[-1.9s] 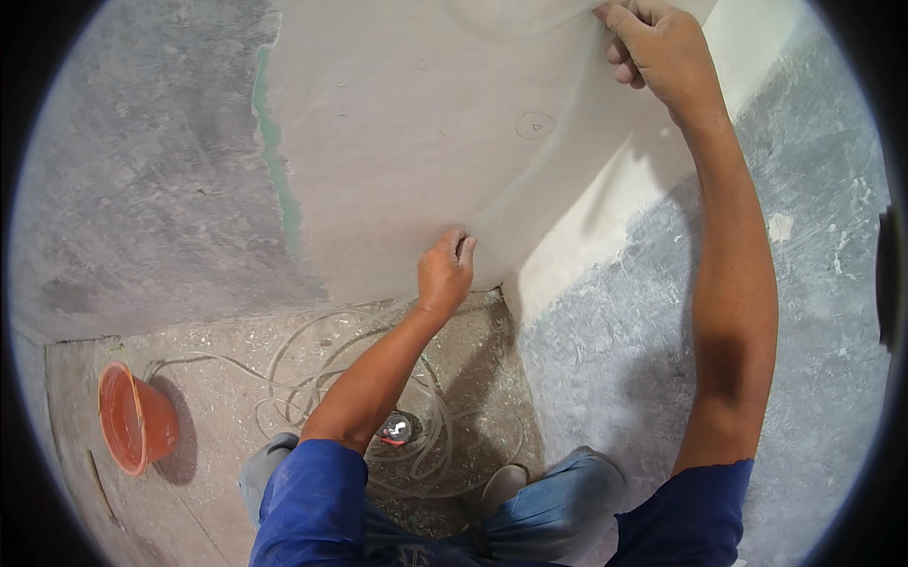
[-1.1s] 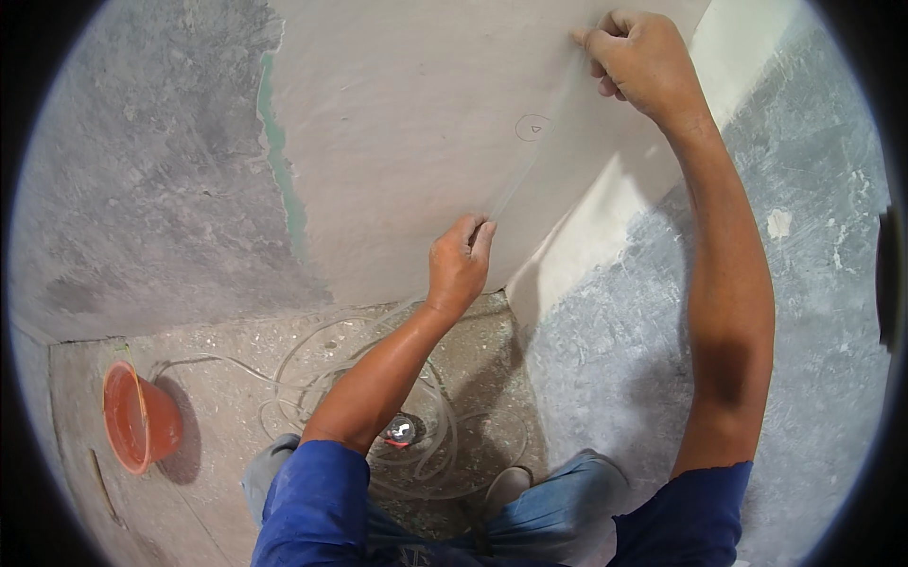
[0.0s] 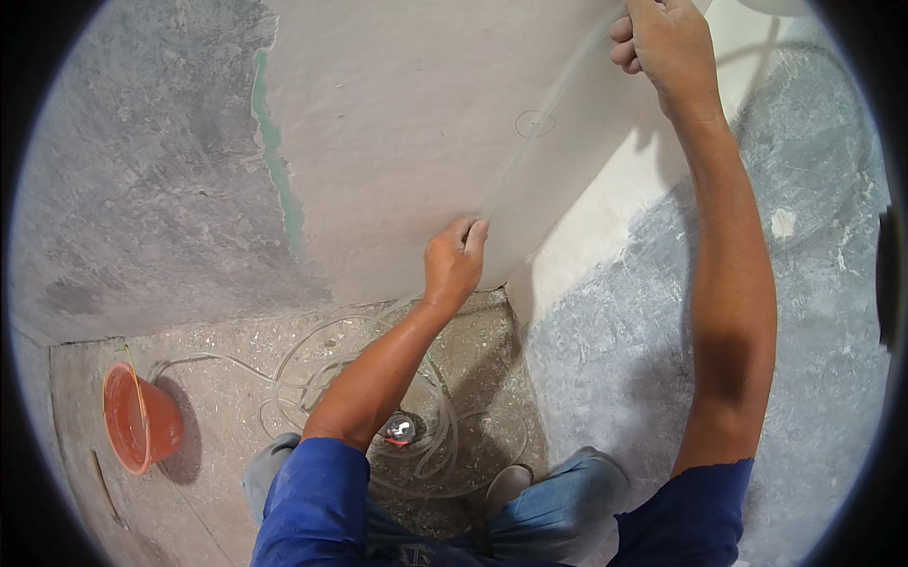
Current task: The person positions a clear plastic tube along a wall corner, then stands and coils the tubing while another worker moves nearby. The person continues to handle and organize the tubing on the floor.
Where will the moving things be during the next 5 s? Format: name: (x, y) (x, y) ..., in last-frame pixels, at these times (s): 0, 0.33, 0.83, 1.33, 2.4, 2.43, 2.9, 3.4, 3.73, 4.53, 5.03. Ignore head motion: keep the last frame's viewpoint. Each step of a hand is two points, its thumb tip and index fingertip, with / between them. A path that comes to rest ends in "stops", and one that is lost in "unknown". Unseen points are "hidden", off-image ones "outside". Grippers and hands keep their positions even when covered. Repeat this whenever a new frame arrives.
left hand: (482, 223)/(481, 228) (487, 220)/(485, 227) (492, 216)/(490, 223) (495, 212)/(492, 218) (502, 209)/(498, 214) (502, 208)/(498, 214) (504, 200)/(501, 205) (508, 199)/(507, 205) (504, 199)/(503, 204) stops
right hand: outside/(633, 1) outside outside outside outside/(639, 11) outside/(638, 12) outside/(629, 8) outside/(641, 12) outside/(636, 13) unknown

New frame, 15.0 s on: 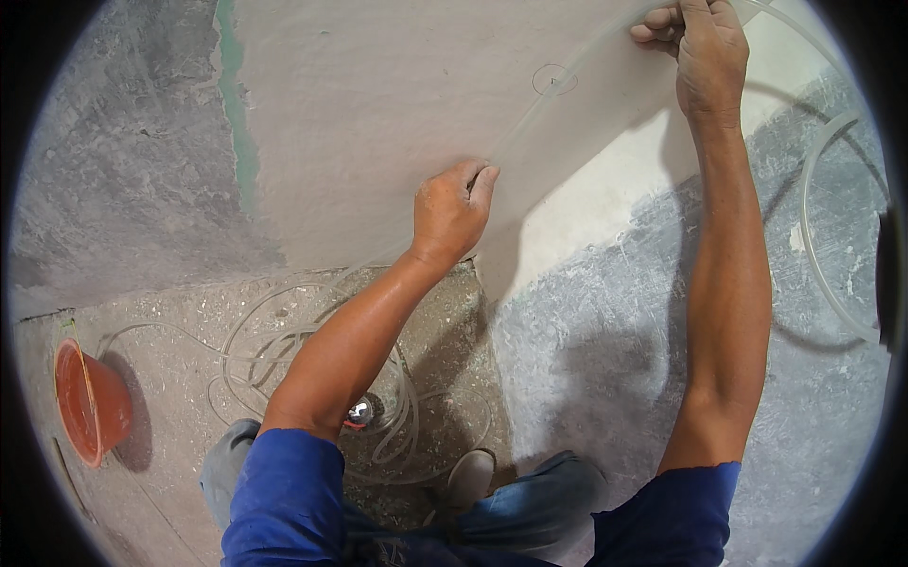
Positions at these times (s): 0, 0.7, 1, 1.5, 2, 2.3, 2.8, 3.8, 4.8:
clear plastic tube: (526, 118) (510, 101) (582, 400) outside hidden hidden hidden hidden hidden
left hand: (493, 171)/(484, 169) (472, 184)/(461, 179) (409, 234)/(390, 222) unknown
right hand: outside outside/(635, 14) (569, 103)/(561, 110) (533, 209)/(540, 222) (400, 215)/(468, 224) outside/(356, 517) unknown

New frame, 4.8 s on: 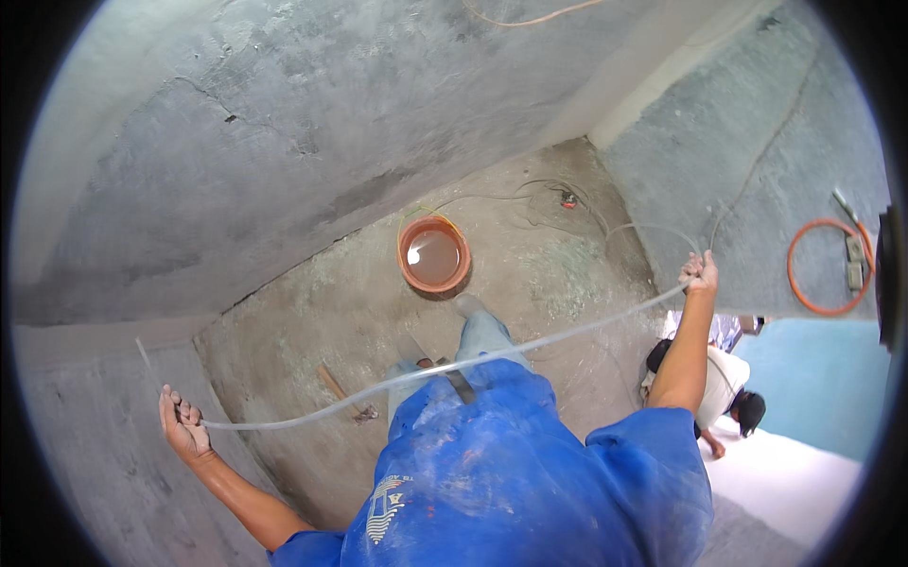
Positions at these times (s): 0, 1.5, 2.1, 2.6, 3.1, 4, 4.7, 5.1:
clear plastic tube: (454, 366) (317, 518) (268, 535) (333, 529) (442, 535) outside outside outside
left hand: (164, 392)/(164, 380) (169, 511)/(191, 518) (156, 519)/(175, 525) (174, 485)/(192, 492) (416, 543)/(411, 545) outside outside outside
right hand: (707, 248)/(694, 250) (584, 344)/(572, 341) (298, 565)/(288, 552) (441, 525)/(447, 512) (493, 535)/(494, 524) outside (467, 564)/(466, 551) outside

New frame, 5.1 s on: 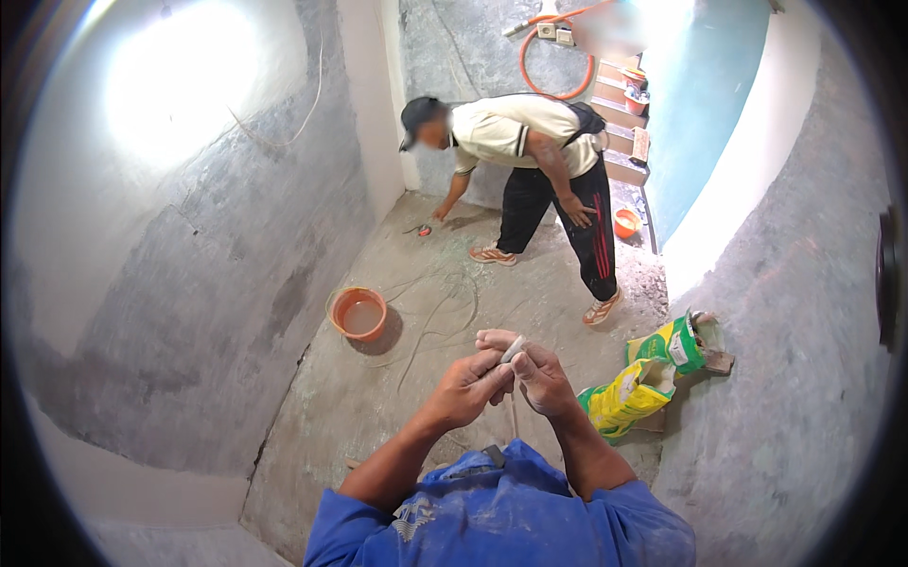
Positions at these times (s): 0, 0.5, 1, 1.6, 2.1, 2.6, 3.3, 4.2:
clear plastic tube: (511, 353) (513, 353) (446, 404) (419, 445) (438, 443) (443, 457) (468, 455) (444, 462)
left hand: (509, 367)/(514, 378) (495, 362)/(498, 363) (411, 380)/(435, 389) (345, 400)/(350, 407) (354, 393)/(352, 398) (412, 420)/(403, 412) (442, 397)/(441, 387) (451, 378)/(427, 354)
right hand: (519, 352)/(489, 349) (509, 351)/(497, 350) (437, 408)/(426, 401) (501, 421)/(491, 423) (510, 335)/(502, 338) (394, 360)/(390, 372) (459, 363)/(427, 360) (453, 360)/(436, 393)

